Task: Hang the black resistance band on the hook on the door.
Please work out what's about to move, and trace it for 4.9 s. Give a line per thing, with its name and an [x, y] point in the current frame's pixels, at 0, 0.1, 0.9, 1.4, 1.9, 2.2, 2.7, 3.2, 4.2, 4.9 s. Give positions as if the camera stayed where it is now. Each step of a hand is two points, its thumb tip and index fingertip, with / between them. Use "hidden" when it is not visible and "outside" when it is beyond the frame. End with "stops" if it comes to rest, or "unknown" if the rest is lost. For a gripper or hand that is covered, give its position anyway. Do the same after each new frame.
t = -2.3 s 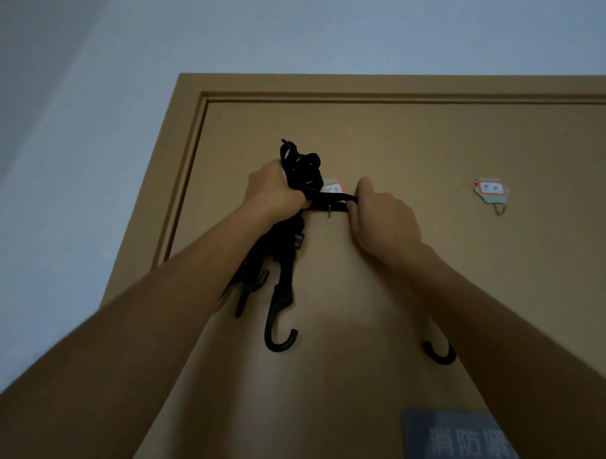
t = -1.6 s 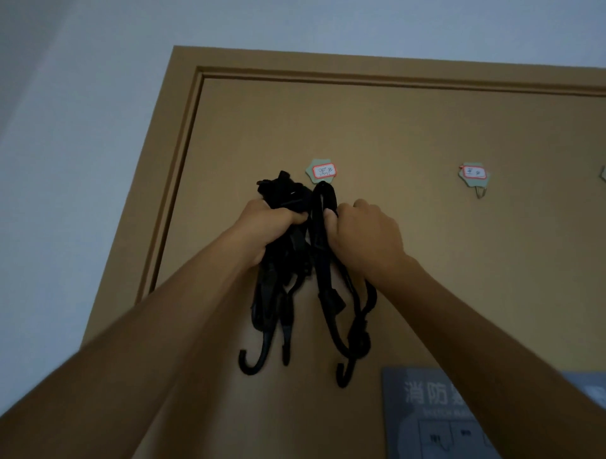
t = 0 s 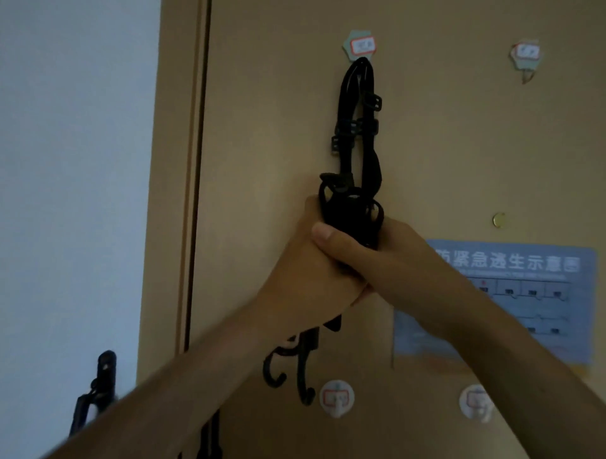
black strap with hooks: [341, 213] [347, 245] [531, 302] outside outside [551, 291] [532, 290] [539, 283] [551, 310] [551, 307]
black strap with hooks: [360, 218] [369, 236] [575, 304] outside outside outside [573, 279] outside [587, 301] [602, 311]
right hand: [318, 225]/[316, 223] [339, 229]/[329, 246] [571, 253]/[541, 244] outside outside outside [591, 246]/[582, 255] outside outside/[593, 244] [602, 261]/[586, 225]

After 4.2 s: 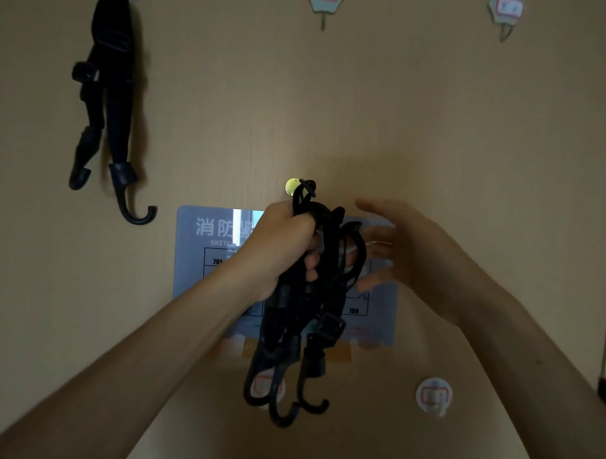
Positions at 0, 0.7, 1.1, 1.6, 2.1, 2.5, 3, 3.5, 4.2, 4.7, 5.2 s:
black strap with hooks: [295, 284] [298, 281] [318, 307] [298, 285] [280, 279] [304, 266] [334, 260] [333, 262] [340, 262] [339, 268] [313, 237]
black strap with hooks: [336, 274] [351, 286] [341, 297] [359, 275] [376, 278] [342, 294] [371, 278] [372, 280] [380, 280] [391, 292] [415, 275]
left hand: [320, 222]/[325, 228] [325, 229]/[339, 232] [325, 234]/[351, 231] [329, 231]/[337, 231] [312, 215]/[316, 217] [297, 200]/[299, 200] [326, 215]/[328, 218] [317, 221]/[330, 226] [339, 201]/[350, 241] [352, 254]/[367, 257] [328, 198]/[334, 226]
right hand: [358, 209]/[339, 209] [340, 227]/[343, 188] [307, 260]/[310, 205] [366, 220]/[349, 222] [324, 236]/[317, 242] [292, 260]/[285, 260] [342, 231]/[340, 242] [340, 232]/[325, 246] [361, 218]/[341, 230] [363, 230]/[334, 241] [396, 216]/[384, 227]

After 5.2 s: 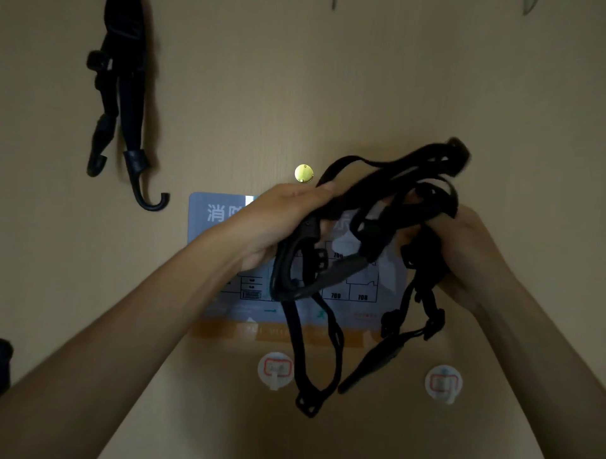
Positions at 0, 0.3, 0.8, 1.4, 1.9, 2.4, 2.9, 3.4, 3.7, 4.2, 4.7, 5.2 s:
black strap with hooks: [322, 222] [301, 227] [312, 244] [336, 227] [317, 217] [323, 225] [331, 211] [323, 272] [325, 278] [310, 244] [313, 218] [341, 186]
black strap with hooks: [426, 260] [455, 283] [380, 310] [432, 293] [430, 307] [406, 310] [419, 310] [411, 314] [410, 310] [443, 272] [406, 278] [426, 238]
left hand: [338, 183]/[343, 211] [308, 168]/[314, 190] [322, 183]/[333, 208] [322, 217]/[323, 231] [318, 201]/[314, 206] [295, 258]/[317, 234] [322, 215]/[333, 220] [348, 234]/[347, 251] [355, 215]/[347, 249] [342, 251]/[345, 248] [367, 215]/[356, 226] [322, 225]/[328, 215]
right hand: [407, 200]/[395, 211] [441, 179]/[424, 172] [321, 226]/[328, 238] [382, 213]/[363, 217] [368, 226]/[357, 237] [345, 227]/[346, 248] [364, 226]/[360, 251] [347, 217]/[337, 251] [338, 246]/[328, 255] [389, 213]/[380, 211] [344, 220]/[331, 205] [387, 176]/[390, 193]

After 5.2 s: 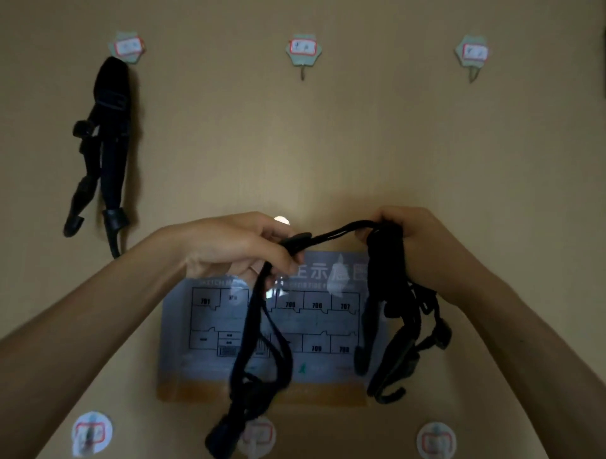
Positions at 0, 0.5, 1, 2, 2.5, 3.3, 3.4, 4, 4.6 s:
black strap with hooks: [312, 239] [319, 230] [325, 155] [332, 135] [325, 119] [305, 62] [303, 72] [306, 129] [309, 136]
black strap with hooks: [398, 289] [397, 288] [397, 221] [391, 200] [393, 179] [365, 141] [365, 148] [359, 176] [373, 180]
left hand: [294, 280]/[301, 269] [315, 223]/[323, 223] [321, 172]/[317, 160] [333, 153]/[333, 125] [323, 136]/[322, 132] [281, 57]/[277, 58] [279, 74]/[274, 73] [299, 90]/[292, 106] [341, 113]/[340, 104]
right hand: [357, 227]/[361, 244] [321, 219]/[306, 213] [334, 160]/[333, 161] [344, 152]/[325, 141] [326, 130]/[335, 132] [323, 58]/[334, 47] [316, 68]/[329, 58] [306, 89]/[320, 115] [337, 70]/[351, 115]

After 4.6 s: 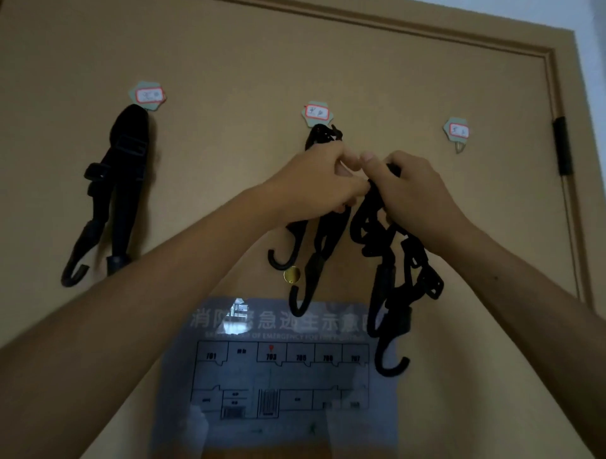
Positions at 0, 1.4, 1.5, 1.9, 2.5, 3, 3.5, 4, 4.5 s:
black strap with hooks: [393, 241] [544, 247] [540, 239] [532, 246] [492, 162] [466, 136] [470, 152] [463, 152] [476, 192]
left hand: [366, 181]/[361, 171] [468, 298]/[473, 288] [483, 297]/[475, 277] [531, 237]/[523, 248] [480, 150]/[467, 152] [456, 124]/[444, 122] [456, 142]/[445, 158] [455, 143]/[448, 139] [465, 169]/[462, 184]
right hand: [365, 145]/[373, 182] [525, 249]/[520, 261] [516, 248]/[519, 262] [502, 225]/[523, 238] [502, 160]/[494, 155] [480, 131]/[483, 135] [482, 145]/[481, 154] [479, 148]/[475, 138] [476, 176]/[466, 171]

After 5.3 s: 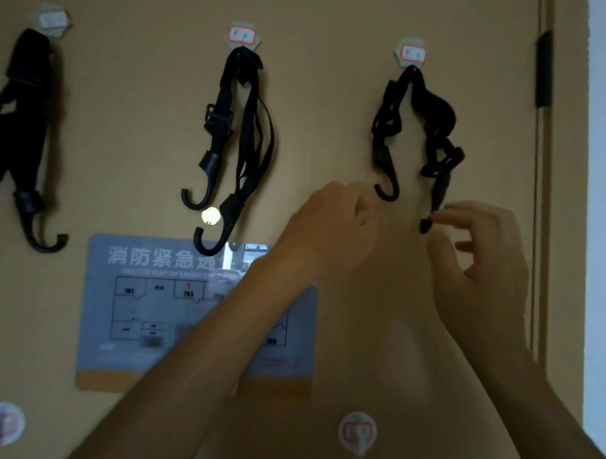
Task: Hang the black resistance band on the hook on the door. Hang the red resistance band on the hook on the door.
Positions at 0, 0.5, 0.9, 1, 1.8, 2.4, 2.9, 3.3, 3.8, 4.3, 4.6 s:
left hand: [368, 211]/[363, 212] outside unknown
right hand: [434, 235]/[427, 217] outside unknown

